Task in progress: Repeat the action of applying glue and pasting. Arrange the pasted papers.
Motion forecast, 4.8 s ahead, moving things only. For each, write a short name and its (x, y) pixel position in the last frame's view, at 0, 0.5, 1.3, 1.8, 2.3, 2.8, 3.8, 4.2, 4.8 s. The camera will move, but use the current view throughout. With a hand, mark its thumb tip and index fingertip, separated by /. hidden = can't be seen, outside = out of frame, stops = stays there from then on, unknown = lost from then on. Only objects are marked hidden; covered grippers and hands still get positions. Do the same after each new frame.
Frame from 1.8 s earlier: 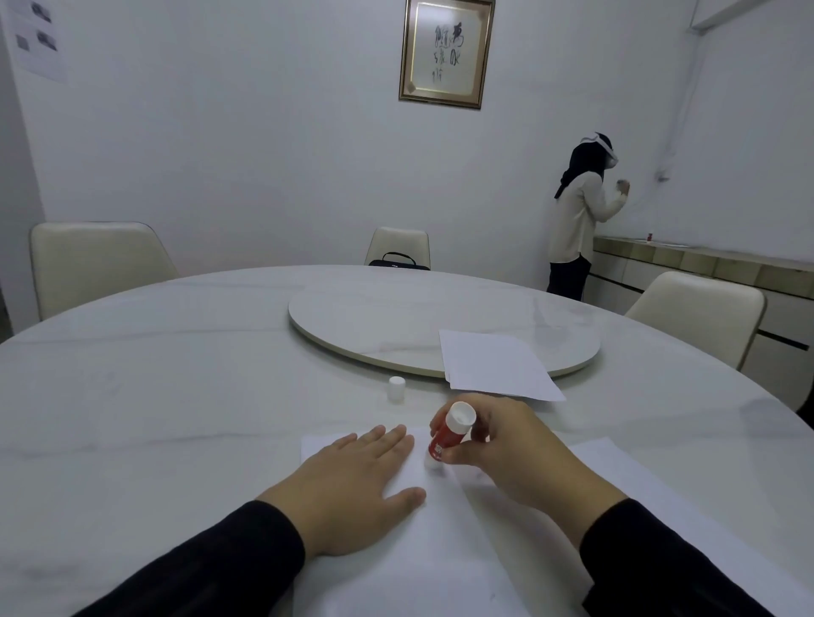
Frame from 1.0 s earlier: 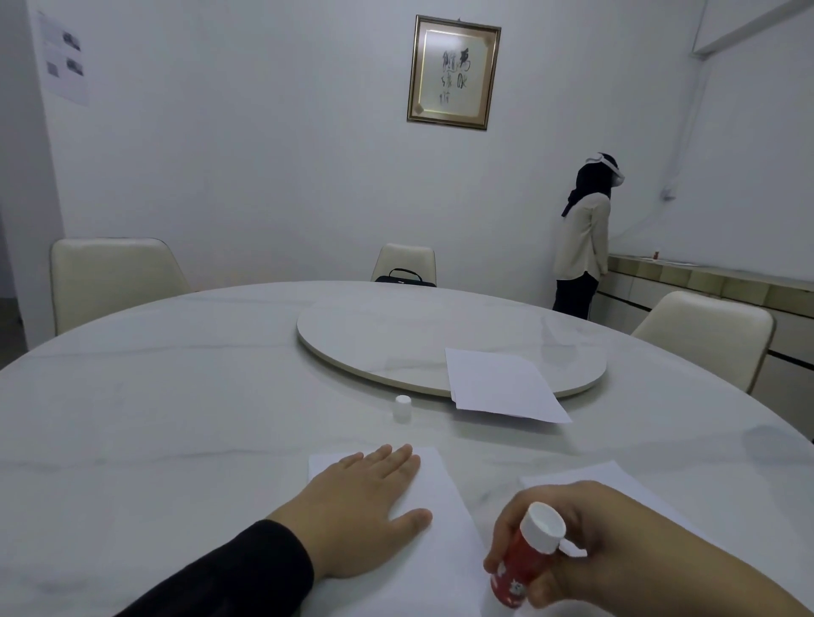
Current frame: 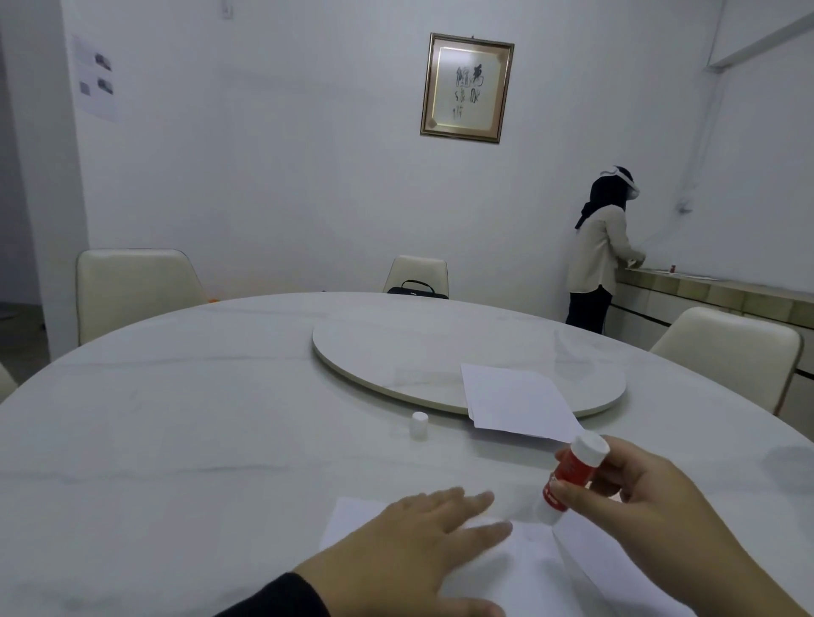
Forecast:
red and white glue stick: (571, 476) (544, 490) (530, 482) (529, 521) (595, 595) (598, 391) (451, 423) stops
white paper sheet: (452, 570) (418, 573) (424, 577) stops
white paper sheet: (623, 583) (623, 583) (623, 583) (623, 583) (623, 583) (623, 583) (623, 583) (623, 583) (569, 538)
left hand: (499, 600)/(518, 512) (483, 591)/(512, 508) (493, 605)/(508, 506) (497, 614)/(505, 506) (497, 614)/(506, 508) outside/(521, 523) (496, 614)/(513, 528) unknown
right hand: (548, 494)/(553, 475) (527, 507)/(532, 495) (510, 497)/(517, 485) (513, 534)/(514, 523) outside/(564, 590) (597, 395)/(589, 373) (496, 395)/(513, 387) unknown

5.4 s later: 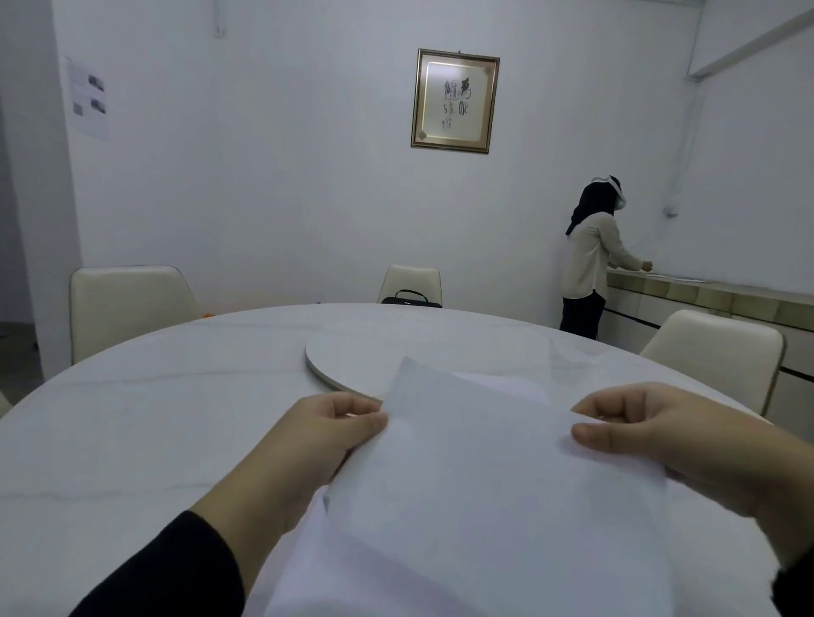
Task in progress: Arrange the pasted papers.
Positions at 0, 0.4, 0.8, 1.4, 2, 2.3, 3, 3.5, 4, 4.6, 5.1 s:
white paper sheet: (502, 502) (423, 537) (417, 549) (413, 555) (411, 563) (412, 567) (417, 573) stops
pasted white paper sheets: (506, 385) (506, 385) (506, 385) (506, 385) (506, 385) (506, 385) (506, 385) (506, 385) (506, 385) (506, 385) (503, 406)
left hand: (385, 419)/(391, 428) (322, 475)/(324, 484) (313, 508)/(310, 518) (311, 517)/(305, 527) (312, 518)/(307, 519) (314, 516)/(312, 519) outside/(421, 491) outside/(407, 511) outside/(396, 518) outside/(399, 507) (381, 599)/(417, 496)
right hand: (580, 462)/(559, 450) (523, 519)/(518, 505) (509, 535)/(516, 526) (503, 536)/(517, 531) (500, 536)/(518, 530) (501, 541)/(516, 529) outside/(407, 479) outside/(439, 492) outside/(482, 509) (522, 510)/(528, 486) (517, 427)/(514, 434)

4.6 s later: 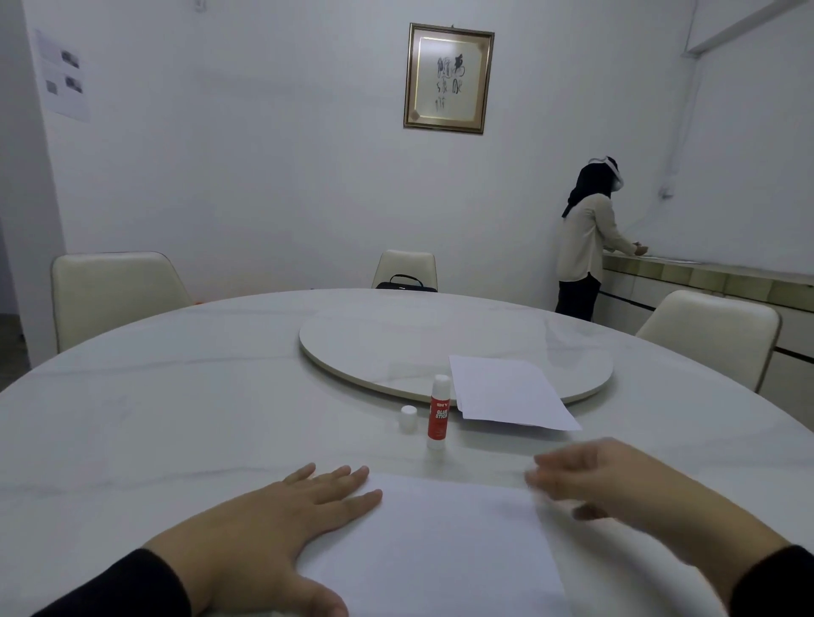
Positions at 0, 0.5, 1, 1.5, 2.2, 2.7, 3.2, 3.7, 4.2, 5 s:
pasted white paper sheets: (506, 393) (506, 390) (558, 394) (589, 325) (441, 496) (444, 525) (443, 535) (446, 538) stops
left hand: outside/(399, 492) (382, 586)/(417, 480) (378, 524)/(405, 460) (383, 399)/(415, 402) (351, 468)/(357, 445) (344, 508)/(356, 466) (344, 527)/(356, 468) (379, 521)/(383, 454) outside/(431, 507) outside/(430, 520)
right hand: (527, 491)/(531, 467) (517, 408)/(514, 416) (589, 419)/(597, 408) (654, 268)/(622, 253) (516, 478)/(519, 463) (539, 531)/(534, 499) (544, 557)/(528, 504) (488, 506)/(490, 445) (485, 536)/(473, 454) (504, 484)/(490, 461)

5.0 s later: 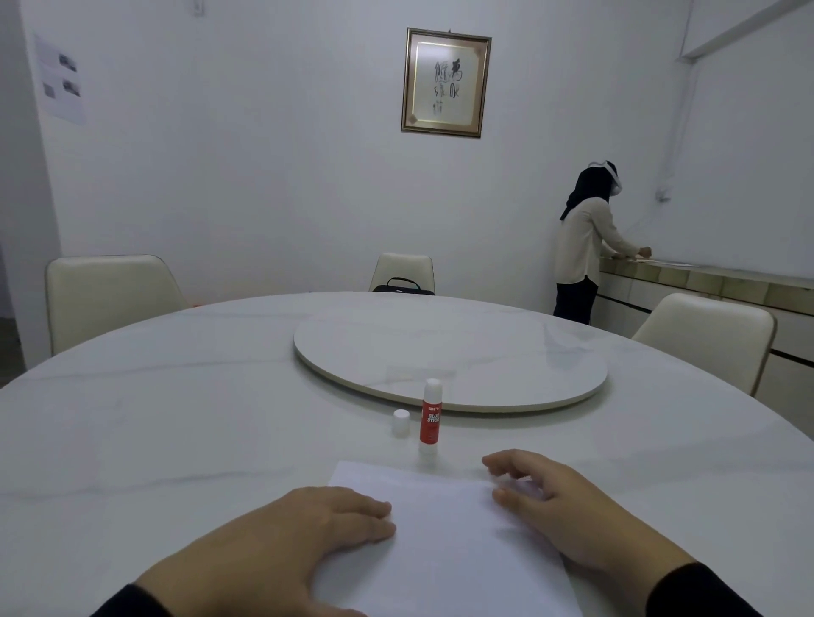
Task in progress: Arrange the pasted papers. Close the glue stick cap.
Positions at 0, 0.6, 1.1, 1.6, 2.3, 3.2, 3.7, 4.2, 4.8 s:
red and white glue stick: (430, 419) (430, 419) (430, 419) (430, 419) (430, 413) (412, 363) stops
pasted white paper sheets: (435, 547) (424, 546) (423, 545) (416, 526) stops
left hand: outside/(417, 525) (350, 466)/(332, 432) (351, 464)/(340, 436) (373, 491)/(358, 435) (389, 397)/(391, 388) (406, 346)/(423, 341) (410, 349)/(428, 346) (405, 349)/(420, 345) (402, 345)/(416, 338)
right hand: (494, 489)/(480, 465) (509, 532)/(519, 463) (497, 542)/(504, 515) (497, 535)/(517, 445) (411, 428)/(426, 411) (432, 391)/(414, 387) (425, 399)/(411, 393) (434, 383)/(407, 399) (403, 414)/(429, 403)

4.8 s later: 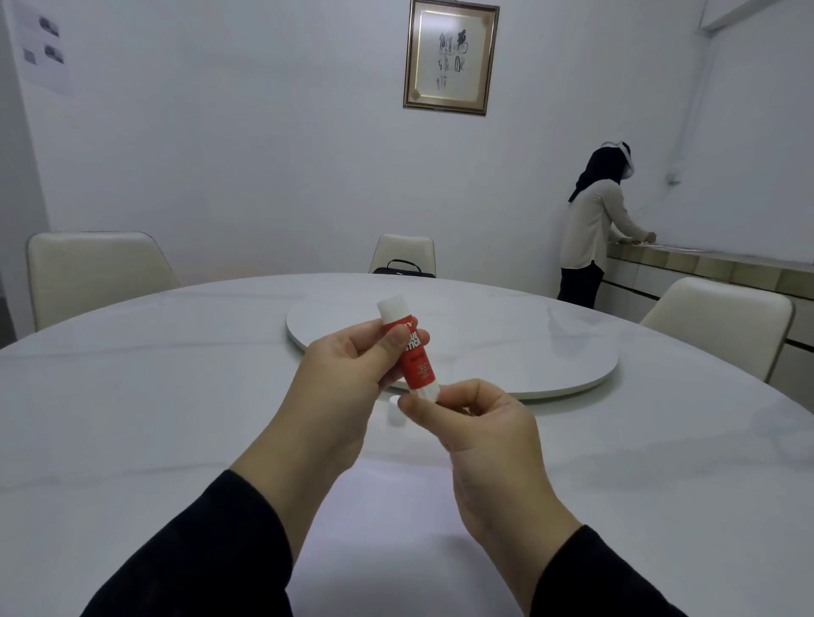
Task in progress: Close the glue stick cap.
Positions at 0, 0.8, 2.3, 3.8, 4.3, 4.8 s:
red and white glue stick: (411, 350) (400, 341) (404, 380) (407, 380) (409, 386) (405, 394)
small white glue cap: (394, 407) (394, 407) (414, 335) (414, 332) (417, 340) (413, 349)
left hand: (396, 323)/(413, 316) (388, 317)/(406, 314) (398, 358)/(429, 365) (403, 365)/(429, 366) (403, 371)/(429, 370) (400, 372)/(420, 372)
right hand: (397, 402)/(427, 390) (434, 372)/(412, 376) (409, 328)/(403, 315) (427, 320)/(415, 314) (419, 328)/(415, 322) (419, 341)/(410, 332)

